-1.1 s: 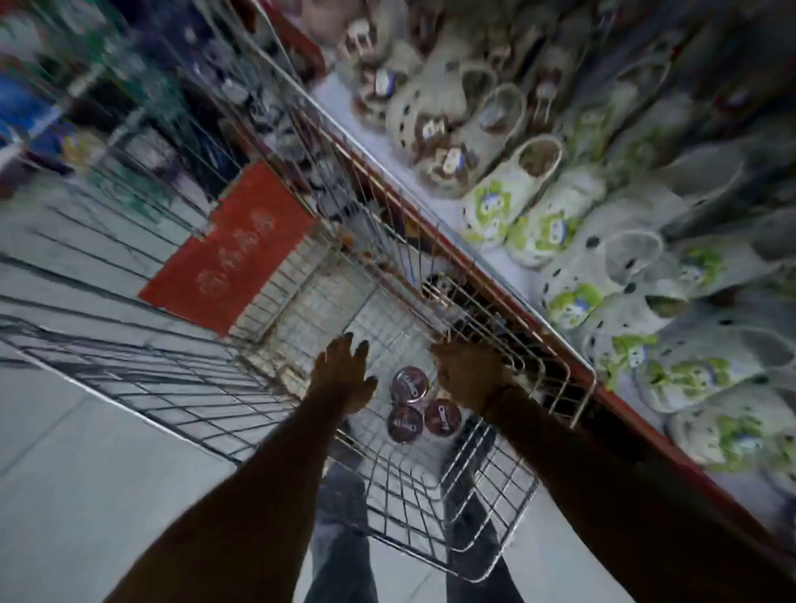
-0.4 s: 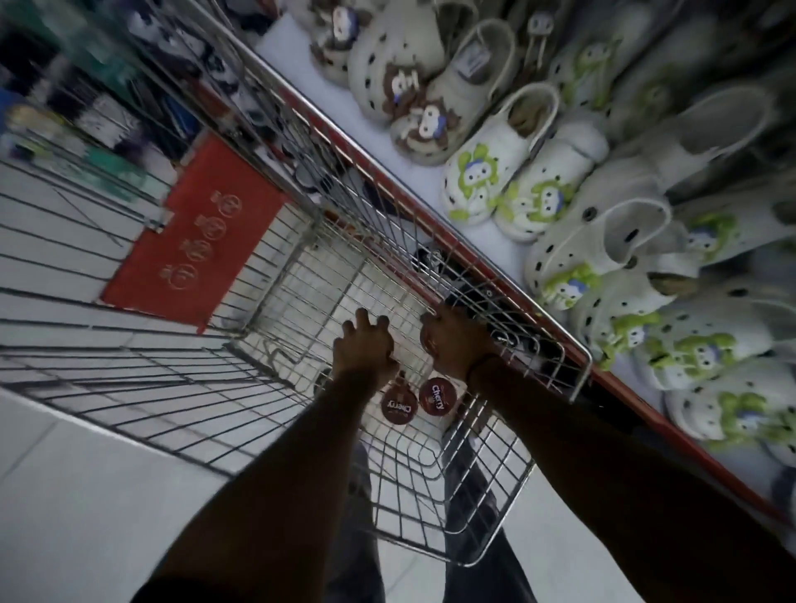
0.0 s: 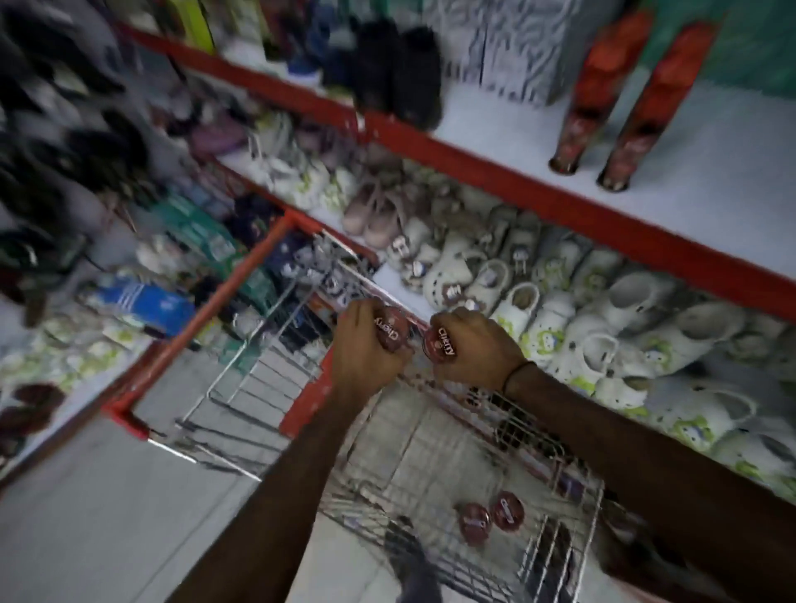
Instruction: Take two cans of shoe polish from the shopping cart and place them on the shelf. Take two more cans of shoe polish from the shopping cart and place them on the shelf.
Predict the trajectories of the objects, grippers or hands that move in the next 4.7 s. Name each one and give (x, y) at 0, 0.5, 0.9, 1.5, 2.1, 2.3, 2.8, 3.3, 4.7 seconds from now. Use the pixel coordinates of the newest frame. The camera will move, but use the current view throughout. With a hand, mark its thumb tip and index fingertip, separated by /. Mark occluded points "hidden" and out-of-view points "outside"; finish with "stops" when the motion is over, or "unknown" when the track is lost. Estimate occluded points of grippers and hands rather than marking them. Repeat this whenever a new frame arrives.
round dark red shoe polish tin: (389, 328) (681, 215) (747, 195) (757, 160) (740, 161) stops
round dark red shoe polish tin: (440, 343) (774, 224) (793, 215) outside stops
round dark red shoe polish tin: (474, 522) (474, 522) (474, 522) (474, 522) (474, 522) (474, 522) (451, 490) (423, 451) (748, 192)
round dark red shoe polish tin: (506, 511) (506, 511) (506, 511) (506, 511) (506, 511) (506, 511) (486, 477) (461, 435) outside
left hand: (408, 349)/(384, 314) (678, 255)/(673, 192) (771, 200)/(738, 191) (772, 173)/(766, 163) (555, 264)/(555, 253) (470, 386)/(468, 367) (486, 520)/(471, 487) (436, 476)/(417, 437) (726, 223)/(734, 193)
right hand: (437, 370)/(440, 325) (730, 253)/outside (792, 220)/outside outside (644, 250)/(642, 246) (518, 379)/(518, 374) (497, 500)/(486, 480) (466, 457)/(462, 416) (792, 223)/outside

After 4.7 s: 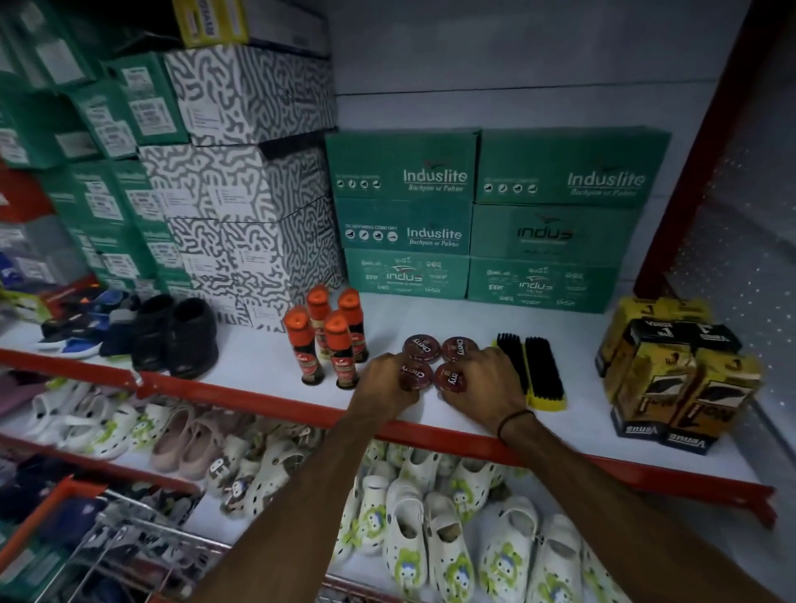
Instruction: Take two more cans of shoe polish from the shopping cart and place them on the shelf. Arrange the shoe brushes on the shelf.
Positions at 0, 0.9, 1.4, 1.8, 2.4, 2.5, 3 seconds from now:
left hand: (413, 397)/(411, 376) (409, 367)/(423, 347) (411, 368)/(422, 348) (410, 368)/(422, 348) (508, 388)/(503, 339) (515, 403)/(509, 349) (511, 405)/(504, 349)
right hand: (441, 390)/(447, 376) (458, 364)/(455, 347) (459, 366)/(455, 348) (458, 367)/(455, 351) (541, 358)/(525, 345) (546, 369)/(531, 353) (548, 370)/(530, 357)

